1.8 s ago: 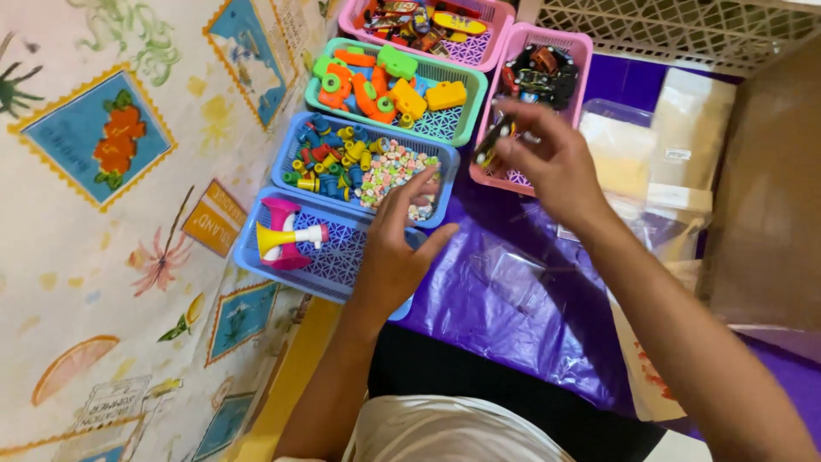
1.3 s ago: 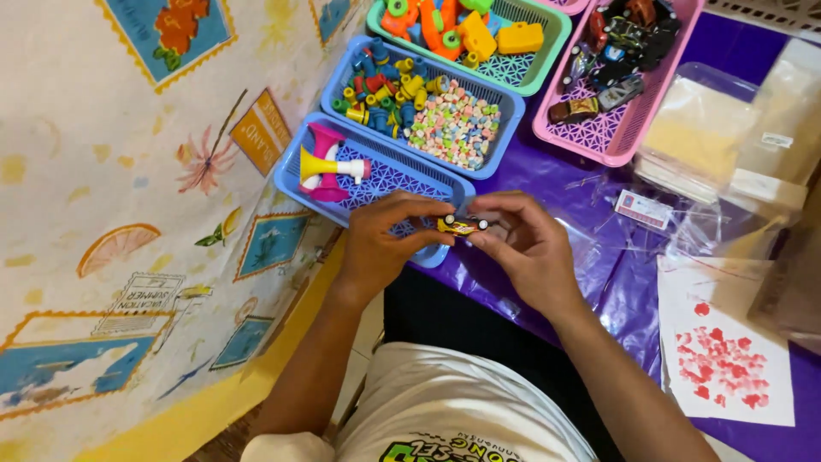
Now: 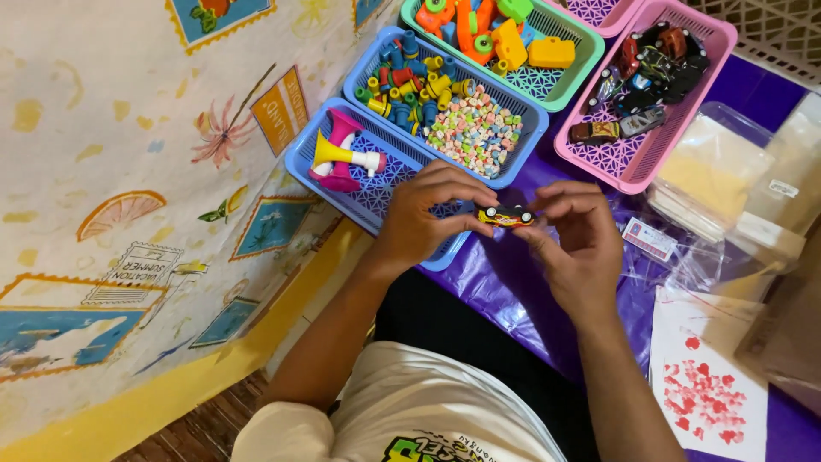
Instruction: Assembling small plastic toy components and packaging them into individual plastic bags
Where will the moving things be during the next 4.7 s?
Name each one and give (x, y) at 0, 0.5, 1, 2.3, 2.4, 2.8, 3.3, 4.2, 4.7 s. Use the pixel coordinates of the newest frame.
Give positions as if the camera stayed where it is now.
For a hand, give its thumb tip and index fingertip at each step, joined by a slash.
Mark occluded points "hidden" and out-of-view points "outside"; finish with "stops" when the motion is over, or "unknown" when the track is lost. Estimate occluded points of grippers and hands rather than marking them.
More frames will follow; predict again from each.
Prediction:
yellow and red flame toy car: (505, 217) (498, 219) (501, 223) (507, 220) (507, 221) (497, 232) (513, 216) (516, 215) (526, 228)
left hand: (498, 231)/(496, 204) (490, 227)/(489, 202) (495, 234)/(493, 207) (497, 233)/(492, 206) (498, 234)/(500, 209) (497, 247)/(527, 206) (503, 232)/(504, 202) (494, 220)/(499, 198) (521, 245)/(518, 213)
right hand: (518, 226)/(546, 209) (505, 229)/(516, 210) (511, 232)/(528, 212) (519, 231)/(531, 212) (521, 228)/(529, 213) (514, 230)/(523, 212) (527, 224)/(538, 209) (537, 234)/(543, 210) (523, 239)/(544, 222)

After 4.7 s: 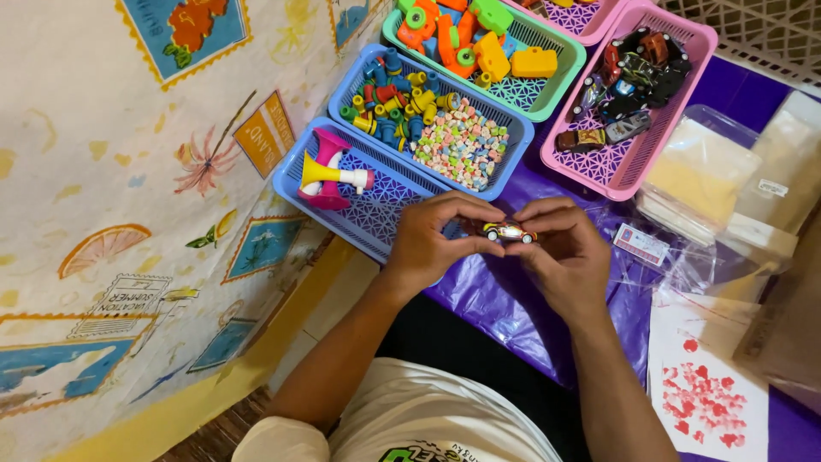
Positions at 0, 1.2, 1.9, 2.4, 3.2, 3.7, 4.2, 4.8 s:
yellow and red flame toy car: (508, 234) (507, 233) (515, 237) (510, 234) (527, 223) (551, 229) (606, 313) (563, 294)
small clear plastic bag: hidden hidden hidden (530, 274) (530, 274) (530, 274) (530, 274) (544, 295)
left hand: (504, 251)/(499, 219) (485, 233)/(492, 212) (493, 238)/(503, 217) (488, 231)/(502, 216) (522, 242)/(521, 213) (545, 248)/(544, 199) (545, 315)/(612, 256) (546, 321)/(588, 270)
right hand: (506, 244)/(526, 226) (528, 254)/(528, 227) (500, 261)/(532, 229) (531, 247)/(535, 209) (539, 231)/(537, 205) (546, 250)/(560, 213) (618, 325)/(627, 299) (588, 300)/(595, 298)

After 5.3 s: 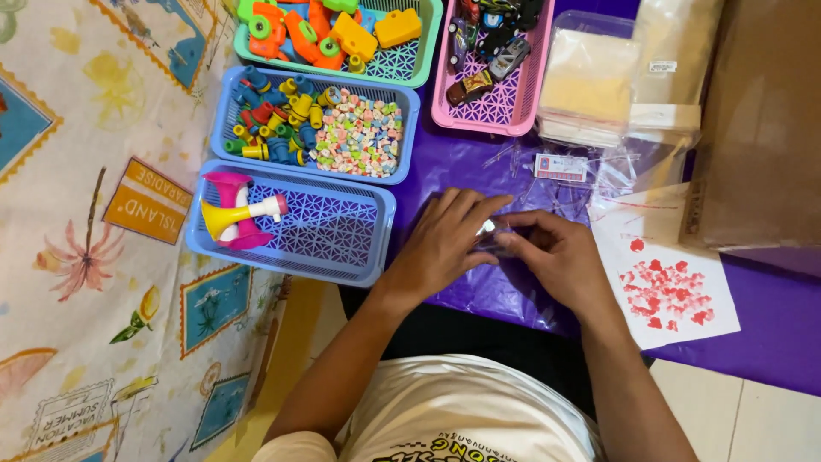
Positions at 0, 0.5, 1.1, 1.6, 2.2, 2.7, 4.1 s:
yellow and red flame toy car: (490, 236) (482, 226) (457, 221) (468, 225) (455, 234) (457, 221) (447, 215)
small clear plastic bag: (488, 237) (479, 227) (465, 221) (469, 225) (469, 228) (470, 208) (455, 206)
left hand: (493, 265)/(509, 199) (498, 267)/(476, 190) (475, 267)/(466, 202) (465, 252)/(467, 206) (443, 223)/(444, 216) (434, 217)/(428, 204) (455, 235)/(445, 186)
right hand: (502, 243)/(502, 224) (501, 224)/(501, 222) (484, 225)/(472, 202) (486, 217)/(477, 210) (479, 228)/(480, 222) (488, 210)/(542, 150) (475, 214)/(486, 207)

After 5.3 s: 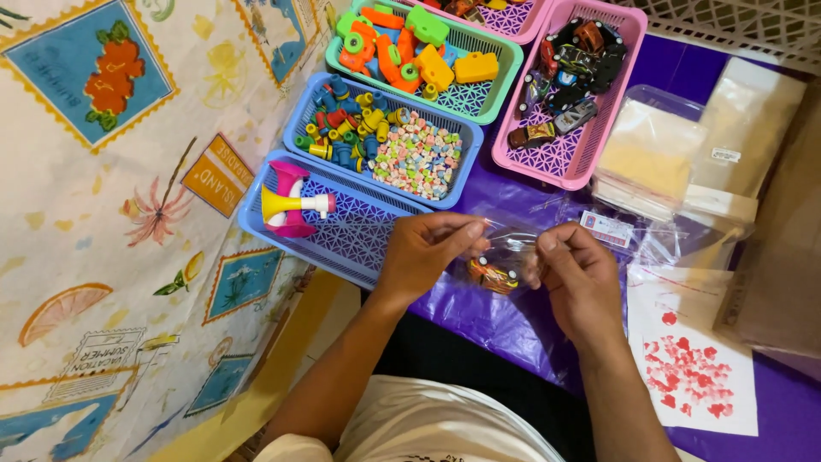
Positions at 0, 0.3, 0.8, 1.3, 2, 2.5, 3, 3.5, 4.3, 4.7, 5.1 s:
yellow and red flame toy car: (493, 275) (490, 260) hidden hidden (497, 263) (502, 269) (490, 260) (504, 278) (509, 266) (508, 267) (501, 267)
small clear plastic bag: (500, 257) (499, 243) (493, 250) (501, 247) (503, 256) (516, 252) (491, 245) (509, 264) (513, 259) (512, 259) (505, 258)
left hand: (478, 230)/(483, 222) (480, 223)/(479, 212) (494, 239)/(498, 223) (496, 241)/(504, 230) (502, 248)/(506, 232) (488, 230)/(495, 218) (470, 220)/(478, 209) (484, 224)/(491, 215) (484, 243)/(494, 231) (479, 243)/(495, 231) (490, 245)/(488, 216)
right hand: (548, 237)/(542, 244) (544, 232)/(543, 232) (503, 225)/(501, 217) (515, 226)/(510, 227) (505, 240)/(523, 219) (575, 220)/(573, 219) (640, 247)/(650, 224) (542, 250)/(543, 231) (547, 249)/(545, 241) (548, 247)/(542, 244) (543, 248)/(534, 246)

